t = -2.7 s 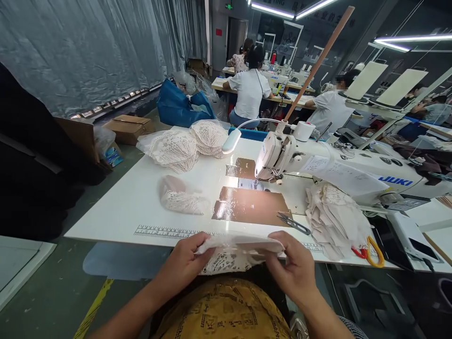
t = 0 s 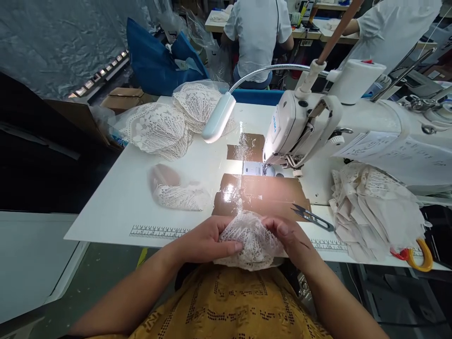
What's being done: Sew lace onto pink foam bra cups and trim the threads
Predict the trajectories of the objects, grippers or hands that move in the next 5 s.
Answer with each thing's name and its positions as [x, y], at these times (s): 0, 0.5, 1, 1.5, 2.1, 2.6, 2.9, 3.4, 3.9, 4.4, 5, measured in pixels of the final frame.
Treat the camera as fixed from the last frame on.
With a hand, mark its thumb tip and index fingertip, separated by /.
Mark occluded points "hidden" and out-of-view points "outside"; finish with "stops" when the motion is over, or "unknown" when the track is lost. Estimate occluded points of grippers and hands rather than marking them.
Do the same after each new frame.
lace-covered pink foam bra cup: [250, 240] [252, 220] [245, 230] [240, 238] [241, 243] [245, 237] [240, 220] [241, 181] [244, 185] [244, 174] [244, 174]
left hand: [245, 249]/[251, 245] [241, 225]/[253, 207] [217, 279]/[207, 282] [239, 243]/[242, 231] [242, 226]/[243, 230] [255, 225]/[252, 230] [239, 198]/[233, 204] [266, 192]/[260, 198] [262, 189]/[265, 186] [260, 181]/[265, 174] [258, 177]/[266, 173]
right hand: [268, 227]/[259, 239] [262, 220]/[262, 228] [268, 218]/[270, 223] [245, 230]/[248, 236] [246, 225]/[247, 224] [255, 219]/[260, 227] [268, 207]/[268, 213] [277, 188]/[269, 190] [274, 190]/[264, 191] [273, 190]/[261, 181] [276, 189]/[262, 184]

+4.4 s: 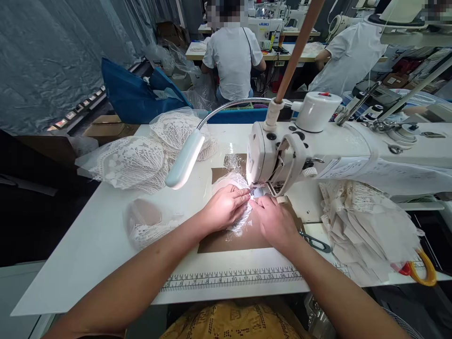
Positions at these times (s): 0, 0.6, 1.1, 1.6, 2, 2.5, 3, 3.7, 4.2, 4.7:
lace-covered pink foam bra cup: [233, 198] [233, 198] [232, 192] [210, 216] [205, 213] [194, 228] [134, 240] stops
lace-covered pink foam bra cup: [150, 227] [150, 227] [150, 227] [150, 227] [147, 243] [209, 311] [274, 254] [219, 284] [242, 299] [245, 297]
left hand: [248, 207]/[253, 198] [246, 204]/[254, 197] [243, 201]/[248, 189] [202, 213]/[200, 205] [100, 243]/[108, 249] [185, 264]/[198, 253] [185, 293]/[174, 244] [188, 288]/[201, 274] outside/[231, 295] [212, 318]/[223, 298]
right hand: [264, 214]/[250, 204] [266, 213]/[252, 209] [267, 212]/[251, 202] [264, 209]/[257, 201] [260, 216]/[254, 207] [198, 308]/[196, 286] [259, 293]/[254, 281] [238, 279]/[241, 283] [234, 288]/[233, 285] [230, 306]/[234, 291]

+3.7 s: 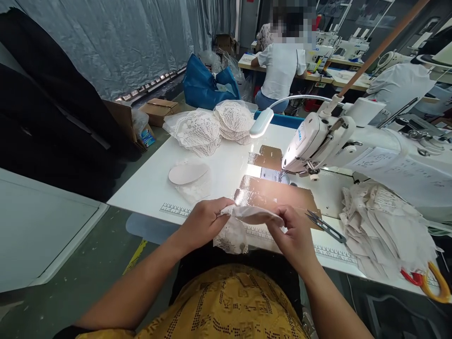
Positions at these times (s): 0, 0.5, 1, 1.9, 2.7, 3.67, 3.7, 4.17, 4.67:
lace-covered pink foam bra cup: [247, 225] [266, 236] [267, 239] [250, 242] [245, 245] [243, 240] [242, 240] [247, 238] [250, 238]
left hand: [232, 213]/[239, 210] [247, 237]/[265, 222] [246, 236]/[253, 230] [254, 217]/[248, 235] [245, 214]/[244, 235] [242, 207]/[238, 230] [242, 207]/[237, 230] [242, 212]/[239, 234] [249, 230]/[251, 222]
right hand: [269, 219]/[270, 222] [264, 223]/[262, 224] [264, 228]/[264, 226] [310, 199]/[303, 206] [271, 231]/[265, 219] [270, 251]/[269, 227] [260, 258]/[260, 232] [264, 233]/[261, 238] [257, 237]/[258, 228]

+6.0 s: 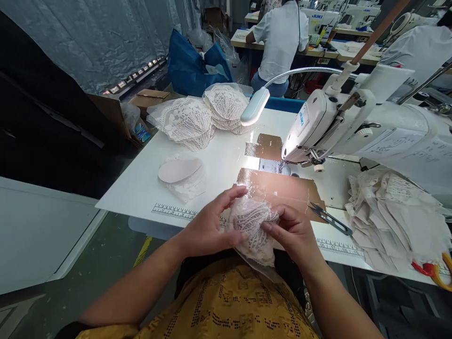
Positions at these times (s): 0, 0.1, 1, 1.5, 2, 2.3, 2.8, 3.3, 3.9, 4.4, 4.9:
lace-covered pink foam bra cup: [254, 231] [257, 226] [264, 215] [265, 214] [267, 216] [254, 230] [257, 230] [257, 234] [268, 221] [267, 215] [263, 217]
left hand: [244, 232]/[245, 192] [247, 231]/[251, 199] [241, 220]/[244, 193] [239, 218]/[246, 195] [233, 211]/[239, 199] [250, 229]/[254, 189] [254, 229]/[258, 224] [257, 216]/[258, 221] [249, 224]/[256, 225] [247, 227]/[255, 222] [236, 214]/[239, 187]
right hand: [267, 223]/[270, 220] [271, 216]/[274, 215] [282, 198]/[285, 198] [283, 198]/[285, 197] [284, 199]/[288, 200] [264, 223]/[267, 223] [263, 218]/[263, 222] [261, 213]/[261, 211] [289, 196]/[286, 196] [288, 193]/[287, 192] [284, 200]/[280, 202]

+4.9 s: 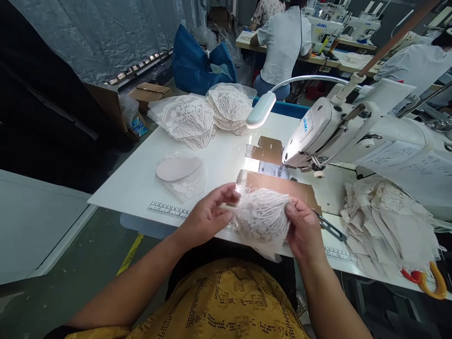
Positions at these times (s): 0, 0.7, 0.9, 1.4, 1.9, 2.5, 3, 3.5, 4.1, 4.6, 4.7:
lace-covered pink foam bra cup: [262, 220] [251, 235] [251, 233] [254, 234] [259, 227] [258, 170] [260, 179] [261, 168] [261, 165] [261, 189] [262, 196]
left hand: [236, 216]/[239, 189] [257, 216]/[255, 220] [257, 212]/[257, 217] [259, 213]/[260, 218] [265, 197]/[258, 206] [273, 182]/[269, 190] [279, 182]/[277, 185] [277, 176]/[281, 174] [272, 172]/[278, 167] [260, 193]/[274, 199] [265, 190]/[279, 195]
right hand: [284, 204]/[280, 205] [262, 220]/[257, 217] [262, 217]/[257, 212] [262, 212]/[262, 217] [275, 205]/[273, 208] [294, 185]/[283, 186] [285, 190]/[276, 189] [287, 188]/[277, 178] [289, 192]/[276, 179] [288, 190]/[276, 184] [288, 191]/[276, 186]

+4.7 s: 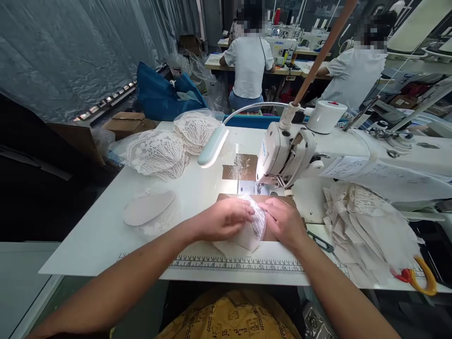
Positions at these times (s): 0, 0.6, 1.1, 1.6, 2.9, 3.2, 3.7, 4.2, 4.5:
lace-covered pink foam bra cup: [242, 224] [239, 228] [244, 227] [244, 225] [240, 213] [241, 211] [236, 207] stops
left hand: [242, 219]/[257, 221] [251, 202]/[241, 197] [253, 209]/[257, 206] [252, 209]/[258, 198] [247, 207]/[244, 214] [246, 212]/[248, 213] [251, 220]/[260, 218] stops
right hand: [268, 212]/[256, 207] [265, 212]/[259, 213] [270, 212]/[262, 213] [272, 208]/[260, 203] [268, 214]/[257, 213] [271, 225]/[261, 223] [273, 229]/[261, 221] [273, 227]/[262, 218] [274, 225]/[262, 219]

